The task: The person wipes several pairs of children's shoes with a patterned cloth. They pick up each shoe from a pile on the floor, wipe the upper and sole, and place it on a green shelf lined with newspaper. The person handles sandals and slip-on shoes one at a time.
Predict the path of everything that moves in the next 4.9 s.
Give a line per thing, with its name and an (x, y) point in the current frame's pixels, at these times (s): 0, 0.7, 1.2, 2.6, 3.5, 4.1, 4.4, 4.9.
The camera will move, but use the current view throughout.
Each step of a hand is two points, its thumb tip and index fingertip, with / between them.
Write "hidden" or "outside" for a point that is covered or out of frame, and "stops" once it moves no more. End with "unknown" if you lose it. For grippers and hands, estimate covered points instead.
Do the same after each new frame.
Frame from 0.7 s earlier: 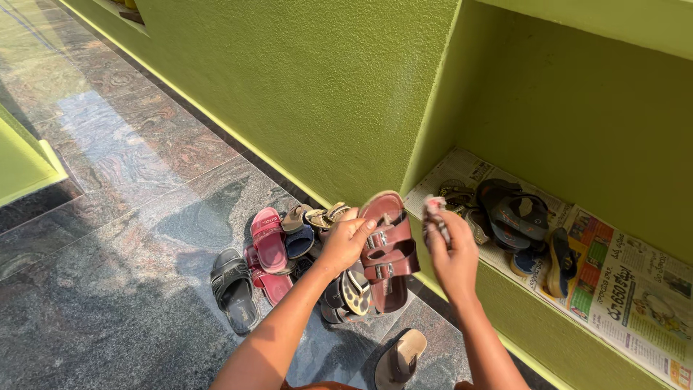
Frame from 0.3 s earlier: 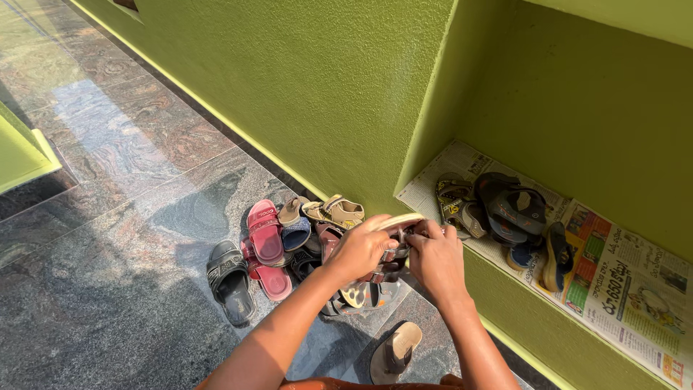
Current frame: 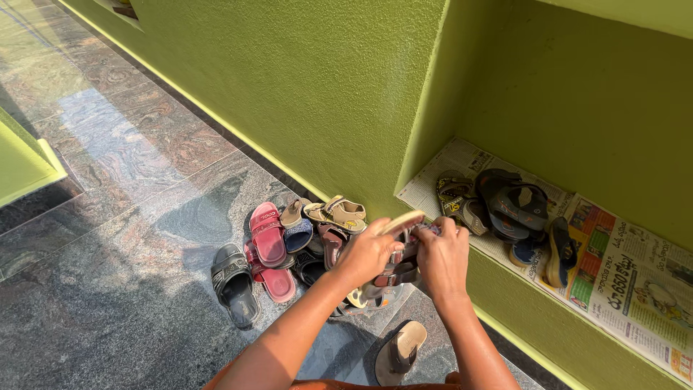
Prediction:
maroon buckled sandal: (401, 249) (382, 241) (377, 223) (377, 218) (386, 250) (361, 212) (392, 257) (349, 201)
patterned cloth: (429, 229) (473, 200) (364, 199) (449, 245) (427, 217) (372, 256) (458, 208) (348, 276)
left hand: (400, 247)/(393, 243) (369, 217)/(369, 218) (347, 203)/(358, 222) (327, 198)/(309, 188) (387, 251)/(370, 233) (360, 211)/(339, 212) (392, 262)/(373, 245) (341, 187)/(330, 201)
right hand: (425, 240)/(415, 228) (469, 222)/(473, 191) (371, 266)/(374, 251) (423, 231)/(414, 240) (424, 234)/(438, 208) (376, 266)/(377, 248) (456, 219)/(459, 210) (355, 294)/(351, 272)

